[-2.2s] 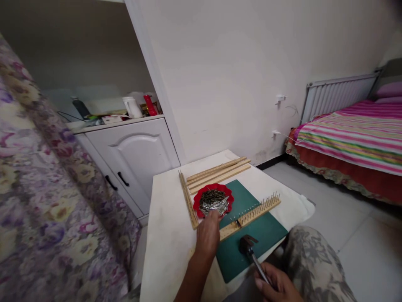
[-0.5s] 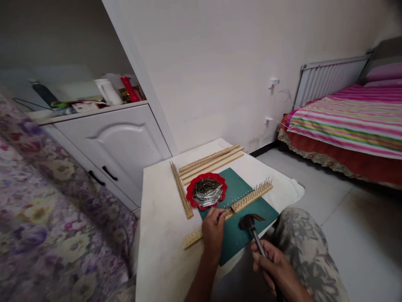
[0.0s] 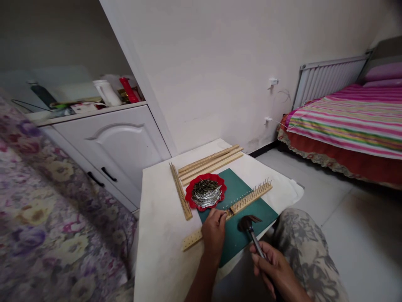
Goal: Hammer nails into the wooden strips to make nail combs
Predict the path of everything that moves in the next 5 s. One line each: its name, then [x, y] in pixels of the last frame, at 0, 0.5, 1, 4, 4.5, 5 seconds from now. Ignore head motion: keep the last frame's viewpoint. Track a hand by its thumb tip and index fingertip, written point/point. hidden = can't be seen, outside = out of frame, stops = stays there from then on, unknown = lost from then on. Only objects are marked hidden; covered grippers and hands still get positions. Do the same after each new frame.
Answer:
claw hammer: [257, 246] [241, 230] [237, 228] hidden [263, 235] [275, 243]
steel nail: hidden hidden hidden [206, 194] [249, 243] [266, 249]
left hand: [224, 214]/[228, 216] [223, 217]/[228, 220] [224, 218]/[227, 220] [206, 194]/[208, 197] [240, 233]/[240, 237] [267, 250]/[264, 251]
right hand: [251, 252]/[251, 253] [238, 232]/[235, 236] [234, 229]/[235, 238] unknown

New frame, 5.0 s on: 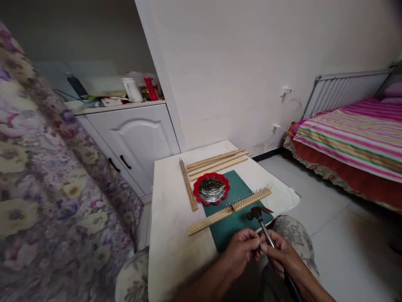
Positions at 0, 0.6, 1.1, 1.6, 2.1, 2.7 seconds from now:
claw hammer: [268, 237] [274, 239] [268, 245] [257, 243] [254, 244] [249, 232]
steel nail: [260, 241] [264, 242] [259, 247] [217, 210] [223, 208] [224, 208]
left hand: [261, 241]/[258, 242] [261, 251]/[268, 248] [256, 251]/[263, 251] [219, 211]/[221, 212] [221, 209]/[224, 211] [223, 209]/[226, 210]
right hand: [261, 246]/[263, 245] [265, 237]/[266, 236] [260, 244]/[258, 240] [253, 245]/[253, 248] [251, 250]/[252, 254] [246, 234]/[244, 239]

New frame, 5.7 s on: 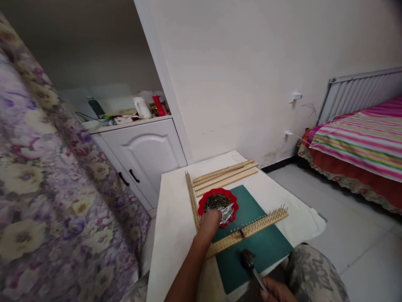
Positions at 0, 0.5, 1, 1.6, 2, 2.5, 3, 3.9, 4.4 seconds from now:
claw hammer: hidden hidden [265, 276] [273, 279] [274, 280] [274, 279] [268, 281] [264, 273] [250, 259]
steel nail: hidden hidden [237, 248] [263, 286] [265, 286] [266, 279] [234, 238] stops
left hand: [220, 221]/[221, 223] [221, 219]/[221, 221] [230, 249]/[235, 253] [258, 287]/[261, 291] [258, 286]/[261, 289] [263, 280]/[265, 283] [233, 240]/[235, 242] [233, 240]/[237, 242] [231, 243]/[236, 244]

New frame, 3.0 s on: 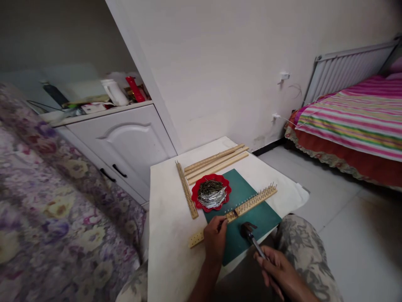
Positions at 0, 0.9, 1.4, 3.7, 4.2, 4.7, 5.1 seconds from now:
claw hammer: [259, 251] [256, 245] [243, 235] hidden [263, 238] [257, 243] [252, 248]
steel nail: hidden hidden hidden [209, 205] [248, 249] [250, 249] [222, 219]
left hand: [226, 220]/[228, 222] [226, 221]/[230, 222] [225, 224]/[229, 224] [211, 209]/[214, 211] [240, 252]/[242, 259] [249, 248]/[246, 252] [221, 221]/[223, 223]
right hand: [255, 255]/[257, 262] [251, 248]/[253, 257] [238, 239]/[240, 246] unknown

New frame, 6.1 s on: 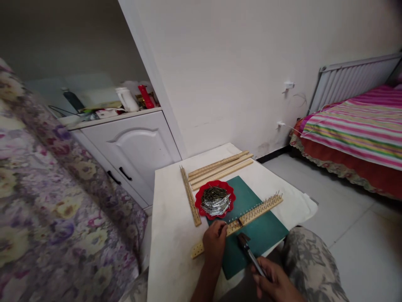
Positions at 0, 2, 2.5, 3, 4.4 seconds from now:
steel nail: hidden hidden hidden [218, 217] [227, 234]
left hand: [225, 226]/[228, 227] [217, 209]/[219, 210] [218, 205]/[219, 208] [217, 221]/[221, 224] [226, 236]/[228, 238]

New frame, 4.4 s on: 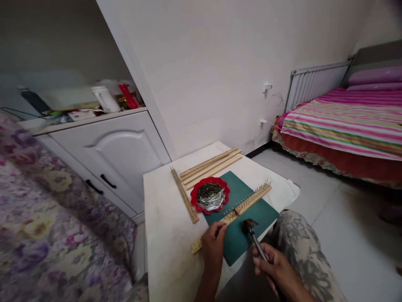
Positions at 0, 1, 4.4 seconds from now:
claw hammer: [259, 247] [249, 237] [256, 253]
left hand: [225, 226]/[227, 229] [226, 221]/[229, 224] [218, 210]/[221, 211]
right hand: [253, 257]/[254, 255] [246, 242]/[245, 245] [256, 265]/[255, 266]

